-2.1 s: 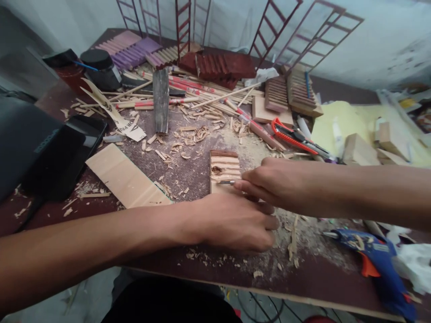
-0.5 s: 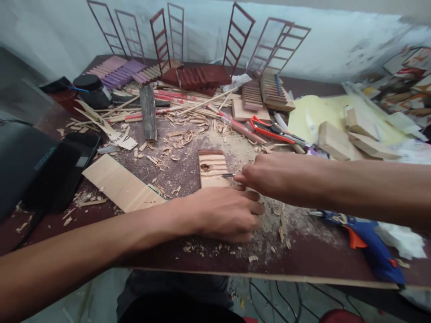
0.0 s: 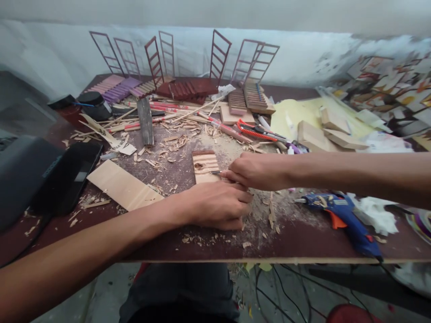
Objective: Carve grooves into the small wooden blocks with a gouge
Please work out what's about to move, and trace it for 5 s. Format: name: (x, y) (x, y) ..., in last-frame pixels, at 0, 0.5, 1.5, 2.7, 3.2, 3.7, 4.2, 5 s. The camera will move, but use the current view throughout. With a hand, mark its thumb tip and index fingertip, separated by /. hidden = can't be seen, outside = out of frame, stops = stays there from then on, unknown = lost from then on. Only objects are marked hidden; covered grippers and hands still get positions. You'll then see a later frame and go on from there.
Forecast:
small grooved wooden block: (207, 175) (209, 174) (214, 186) (212, 181) (213, 183) stops
small carving gouge: (221, 173) (231, 169) (214, 139) (222, 168) (223, 172) stops
left hand: (241, 221)/(233, 218) (243, 221)/(234, 217) (217, 195)/(212, 183) (206, 180)/(202, 177) (209, 187)/(211, 181) (214, 189)/(216, 178) stops
right hand: (222, 174)/(243, 186) (238, 173)/(251, 173) (210, 143)/(218, 151) (223, 165)/(246, 170) (223, 170)/(249, 177) (225, 169)/(247, 169) (229, 171)/(224, 174) (230, 171)/(229, 176)

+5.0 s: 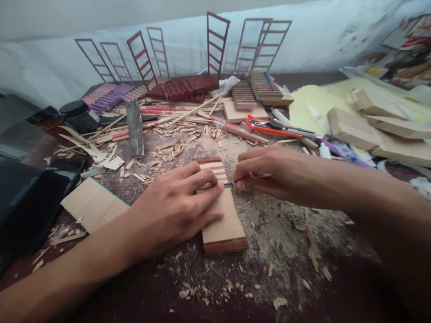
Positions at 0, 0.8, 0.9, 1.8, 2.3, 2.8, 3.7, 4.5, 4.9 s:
small carving gouge: (232, 185) (233, 180) (233, 178) (229, 172) (227, 166) (226, 161) (225, 167) (228, 172) (227, 177)
left hand: (222, 211)/(222, 193) (221, 210)/(219, 190) (220, 208)/(215, 187) (223, 206)/(221, 181) (222, 208)/(221, 174) (222, 207)/(224, 171) (220, 208)/(219, 169) (219, 208)/(218, 168) (218, 208)/(224, 174)
right hand: (242, 184)/(241, 190) (240, 183)/(237, 188) (240, 180)/(237, 186) (235, 174)/(239, 180) (233, 170)/(233, 177) (232, 164)/(231, 170) (230, 168)/(229, 175) (232, 176)/(229, 181) (235, 179)/(230, 185)

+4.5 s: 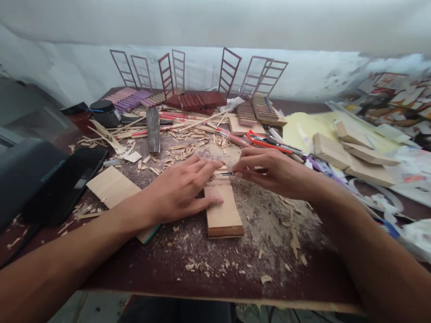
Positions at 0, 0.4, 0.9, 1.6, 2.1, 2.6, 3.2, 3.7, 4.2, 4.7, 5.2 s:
small grooved wooden block: (222, 201) (222, 200) (220, 198) (221, 189) (217, 167) (216, 183) (218, 188) (222, 174) (213, 164) (212, 163) (216, 158)
left hand: (223, 200)/(224, 169) (223, 200)/(228, 175) (230, 241)/(231, 183) (226, 231)/(228, 193) (194, 168)/(209, 163) (221, 202)/(227, 181) (220, 205)/(227, 187) (223, 205)/(226, 159) (218, 156)/(206, 159) (208, 149)/(201, 154) (218, 162)/(195, 131)
right hand: (236, 176)/(232, 181) (238, 178)/(233, 184) (238, 173)/(241, 180) (248, 155)/(245, 156) (245, 148)/(229, 150) (248, 150)/(236, 167) (250, 153)/(237, 169) (249, 158)/(237, 156) (240, 150)/(249, 113) (222, 165)/(222, 136) (218, 180)/(214, 142)

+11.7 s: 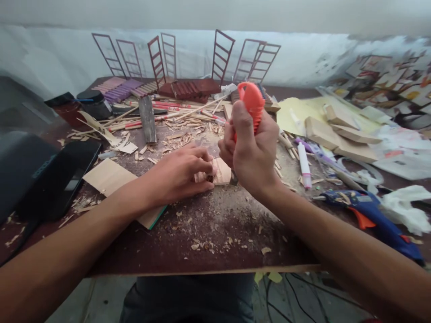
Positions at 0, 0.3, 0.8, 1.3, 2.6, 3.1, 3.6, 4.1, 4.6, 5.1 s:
small grooved wooden block: (218, 171) (219, 172) (218, 173) (220, 171) (217, 172) (217, 172) (219, 170) (228, 169) (234, 170) (232, 170)
orange utility knife: (250, 109) (252, 111) (255, 113) (258, 115) (231, 110) (233, 110) (234, 109) (293, 96) (287, 102) (301, 94)
left hand: (213, 184)/(212, 183) (214, 184)/(212, 183) (214, 183)/(216, 181) (214, 185)/(213, 184) (213, 184)/(215, 180) (213, 184)/(216, 180) (214, 185)/(215, 180) (216, 185)/(218, 175) (223, 182)/(221, 187) (220, 187)/(219, 173)

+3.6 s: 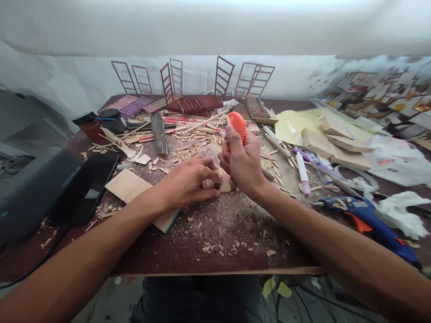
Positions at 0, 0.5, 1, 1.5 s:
small grooved wooden block: (224, 180) (232, 179) (237, 180) (236, 180)
orange utility knife: (237, 131) (283, 122) (279, 127) (289, 122)
left hand: (220, 194)/(221, 189) (222, 194)/(223, 185) (228, 191)/(226, 196) (226, 196)/(224, 183)
right hand: (228, 126)/(227, 143) (277, 113)/(264, 126) (267, 119)/(263, 131) (278, 115)/(272, 131)

